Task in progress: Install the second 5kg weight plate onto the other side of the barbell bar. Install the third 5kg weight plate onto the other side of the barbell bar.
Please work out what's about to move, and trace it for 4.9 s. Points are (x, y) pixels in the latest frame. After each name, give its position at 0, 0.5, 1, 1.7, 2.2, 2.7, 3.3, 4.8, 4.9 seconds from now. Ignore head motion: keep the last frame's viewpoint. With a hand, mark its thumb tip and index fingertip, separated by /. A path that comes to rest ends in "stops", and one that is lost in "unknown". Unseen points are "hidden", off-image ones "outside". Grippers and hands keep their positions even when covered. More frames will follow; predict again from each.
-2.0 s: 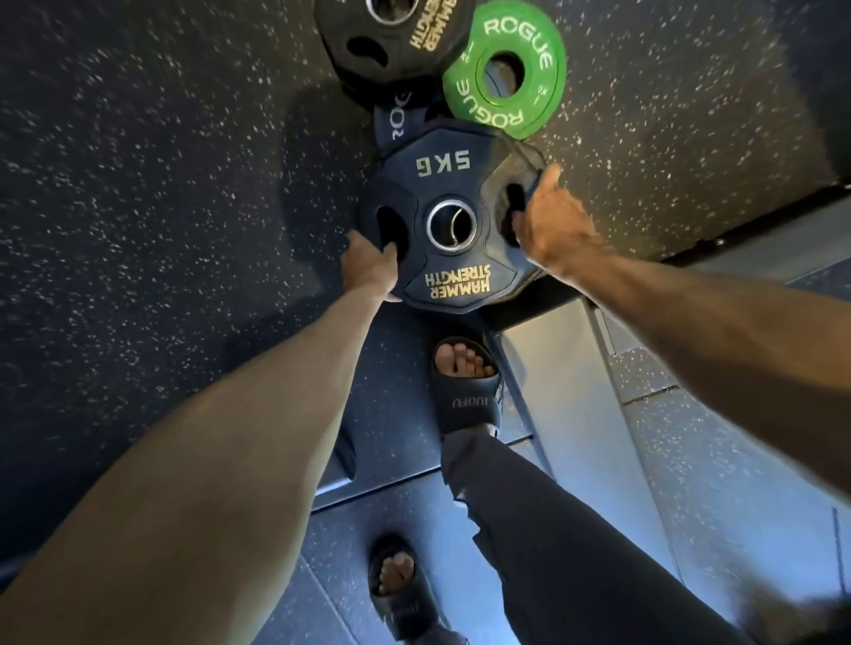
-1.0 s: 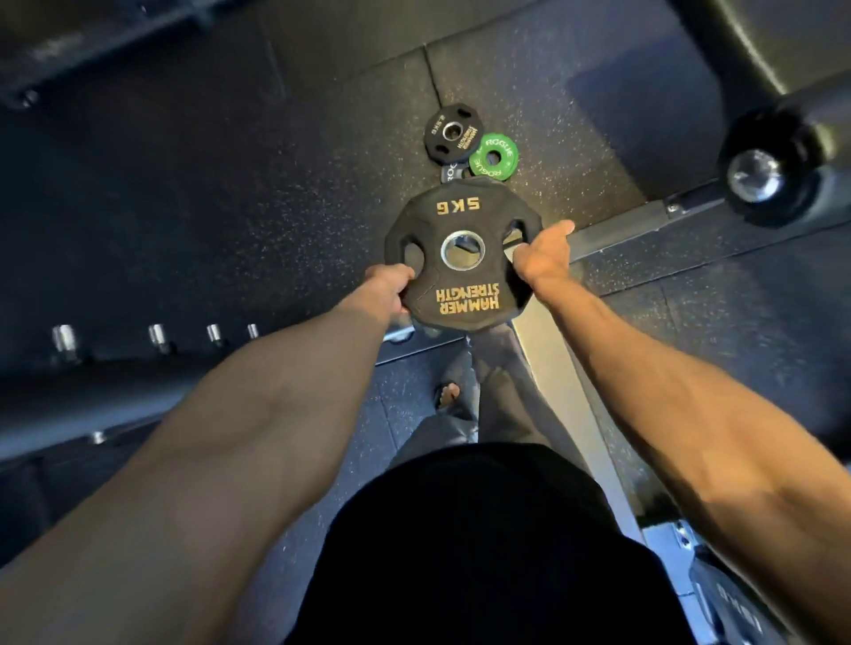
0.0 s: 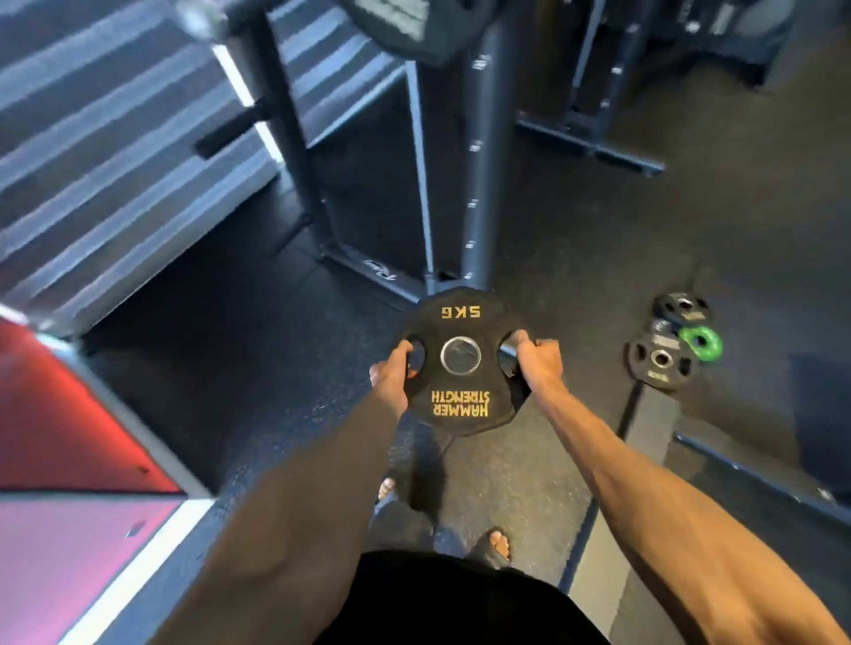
black 5kg Hammer Strength plate: (460, 358) (190, 273) outside outside outside outside outside stops
left hand: (416, 346)/(410, 358) (98, 269)/(94, 300) outside outside outside outside (156, 16)/(171, 33) (532, 360)/(517, 365) (566, 344)/(550, 350)
right hand: (515, 329)/(525, 346) (239, 223)/(255, 240) outside outside outside outside outside/(195, 11) (556, 396)/(554, 410) (586, 381)/(581, 393)

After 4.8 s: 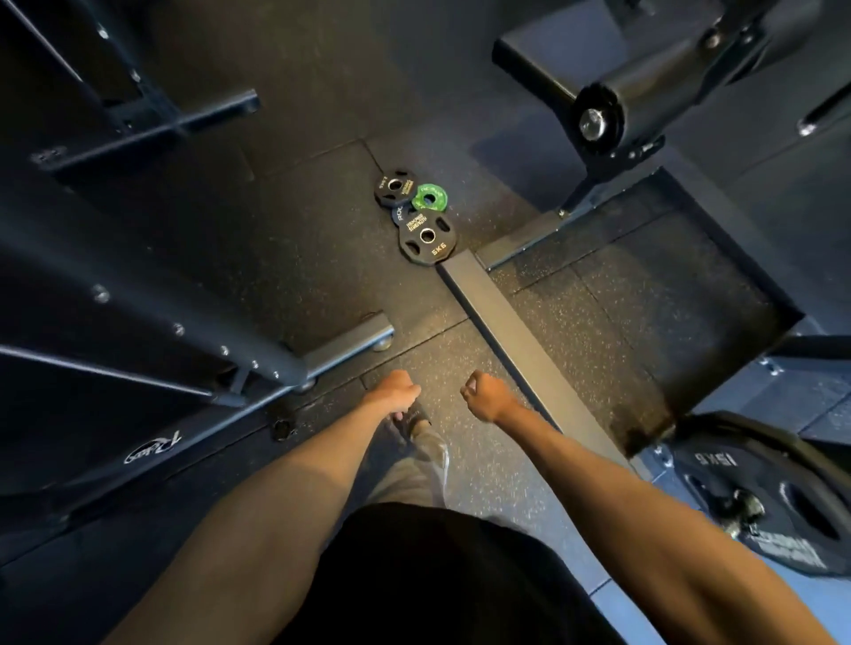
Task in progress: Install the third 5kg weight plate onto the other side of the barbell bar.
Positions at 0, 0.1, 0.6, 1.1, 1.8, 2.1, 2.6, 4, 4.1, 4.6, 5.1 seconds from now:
black 5kg Hammer Strength plate: (427, 237) (427, 237) (427, 237) (427, 237) (428, 240) (426, 236) (405, 179) outside outside hidden hidden
left hand: (416, 387)/(409, 401) (417, 343)/(413, 360) (404, 224)/(405, 230) (412, 219)/(411, 227) (409, 249)/(397, 251) (405, 246)/(394, 244) (374, 184)/(362, 185) outside outside unknown
right hand: (463, 388)/(471, 395) (463, 350)/(469, 360) (436, 216)/(432, 225) (438, 214)/(437, 216) (440, 226)/(447, 224) (444, 219)/(446, 218) (429, 155)/(435, 157) outside outside unknown

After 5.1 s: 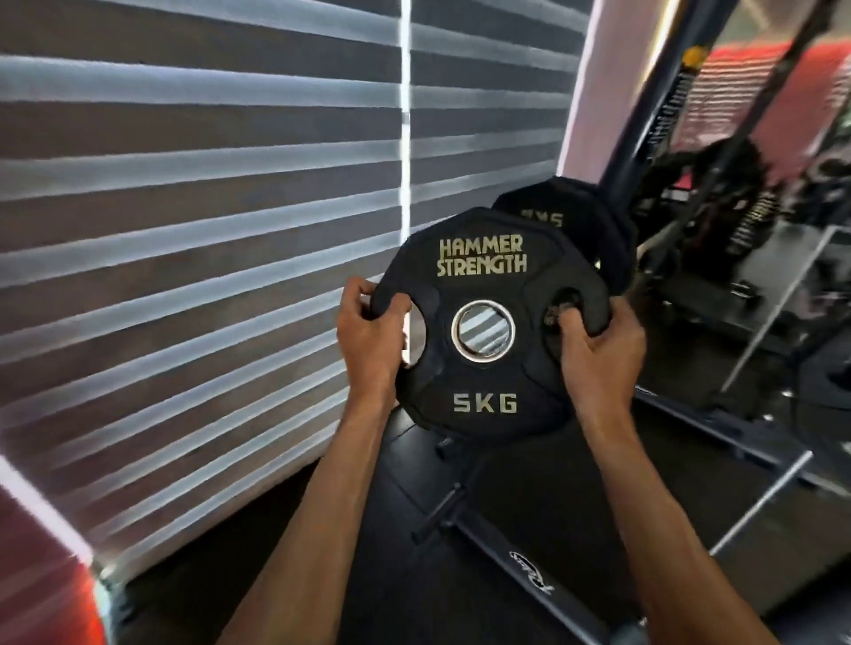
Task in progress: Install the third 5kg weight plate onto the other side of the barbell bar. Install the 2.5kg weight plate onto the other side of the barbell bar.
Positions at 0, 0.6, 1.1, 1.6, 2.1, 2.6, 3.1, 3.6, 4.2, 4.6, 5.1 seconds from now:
black 5kg Hammer Strength plate: (483, 328) (529, 306) (546, 305) (567, 304) (576, 298) (576, 298) hidden hidden hidden hidden hidden
left hand: (405, 294)/(391, 297) (456, 255)/(447, 252) (466, 250)/(457, 239) (479, 249)/(467, 237) (469, 346)/(471, 345) outside outside outside outside outside outside
right hand: (568, 307)/(575, 310) (585, 277)/(592, 283) (581, 275)/(588, 282) (586, 269)/(598, 279) (550, 377)/(577, 401) outside outside outside outside outside outside

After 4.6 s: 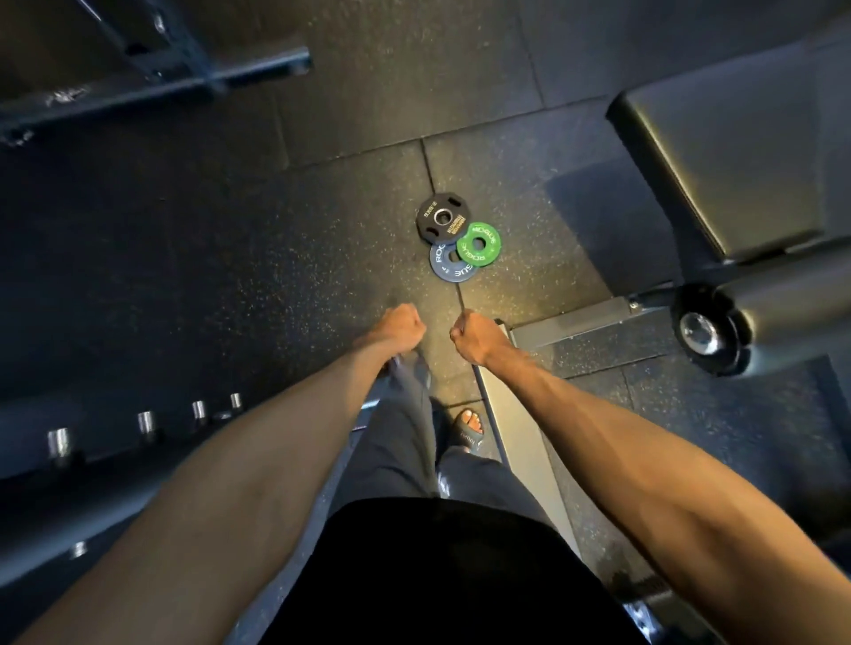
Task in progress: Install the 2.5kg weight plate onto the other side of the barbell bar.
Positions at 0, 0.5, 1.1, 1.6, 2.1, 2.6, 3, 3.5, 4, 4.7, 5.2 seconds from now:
black 2.5kg Hammer Strength plate: (443, 218) (443, 218) (443, 218) (444, 216) (440, 207) (401, 232) (362, 249) (332, 378) outside outside outside
blue 2kg Rogue plate: (452, 261) (452, 261) (452, 261) (451, 258) (450, 255) (444, 266) (421, 267) (411, 332) (302, 582) outside outside
left hand: (416, 324)/(422, 331) (421, 209)/(419, 217) (433, 239)/(432, 248) (436, 233)/(425, 237) (433, 215)/(423, 215) (397, 241)/(385, 241) (357, 254)/(342, 257) (325, 378)/(305, 393) outside outside outside
right hand: (456, 334)/(460, 343) (442, 214)/(444, 222) (448, 258)/(452, 256) (445, 273)/(452, 265) (440, 279)/(453, 266) (429, 258)/(442, 263) (404, 250)/(417, 267) (376, 303)/(402, 338) (217, 620)/(263, 578) outside outside

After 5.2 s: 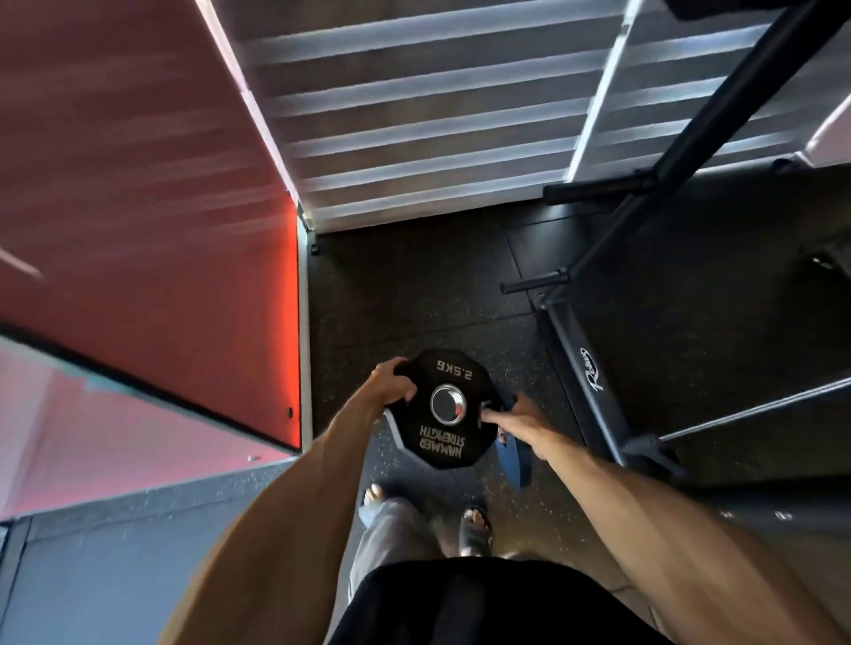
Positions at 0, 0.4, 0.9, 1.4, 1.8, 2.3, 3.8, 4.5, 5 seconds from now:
black 2.5kg Hammer Strength plate: (448, 406) (439, 320) (484, 257) (525, 207) (538, 195) (561, 193) (628, 180) stops
blue 2kg Rogue plate: (513, 446) (475, 361) (502, 289) (538, 230) (556, 213) (561, 221) (547, 208) (539, 176) (590, 158)
left hand: (406, 397)/(418, 373) (399, 303)/(422, 288) (463, 234)/(474, 228) (513, 183)/(525, 180) (529, 174)/(544, 171) (545, 170)/(558, 162) (503, 210)/(528, 220) (519, 182)/(518, 183) (572, 164)/(582, 166)
right hand: (473, 418)/(498, 406) (461, 330)/(487, 332) (504, 277)/(519, 290) (546, 223)/(554, 239) (551, 215)/(568, 233) (556, 222)/(569, 239) (574, 228)/(575, 226) (558, 196)/(550, 195) (605, 171)/(598, 172)

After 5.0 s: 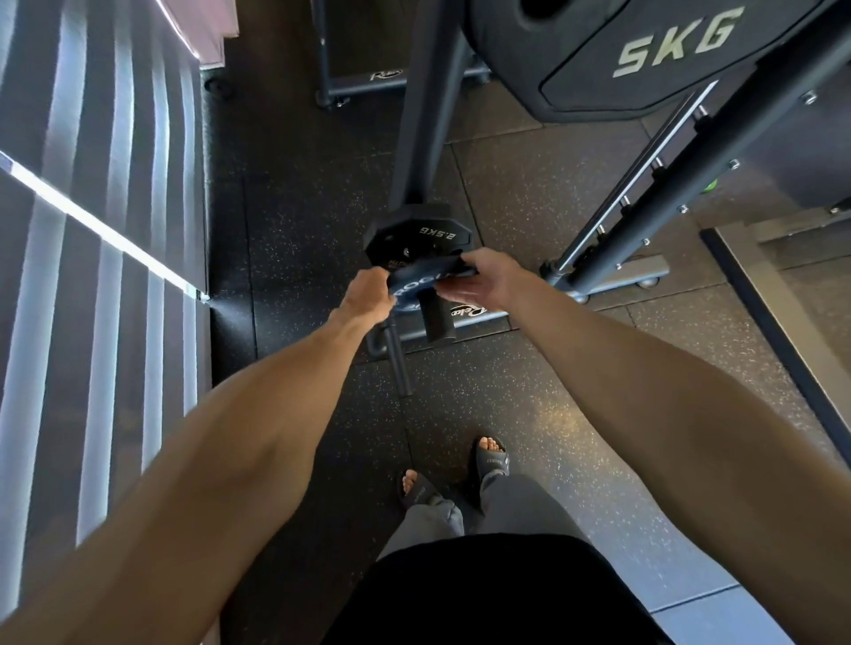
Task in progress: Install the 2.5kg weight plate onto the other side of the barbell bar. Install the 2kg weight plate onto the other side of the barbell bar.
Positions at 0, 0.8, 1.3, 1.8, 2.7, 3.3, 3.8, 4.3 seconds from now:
blue 2kg Rogue plate: (428, 277) (455, 263) hidden hidden hidden hidden hidden hidden
left hand: (391, 298)/(388, 286) (590, 306)/(579, 306) outside outside outside (794, 96)/(785, 105) (707, 166)/(691, 162) (697, 177)/(680, 167)
right hand: (456, 263)/(447, 271) (638, 330)/(629, 333) outside outside outside (821, 107)/(813, 114) (732, 168)/(733, 167) (706, 175)/(722, 172)

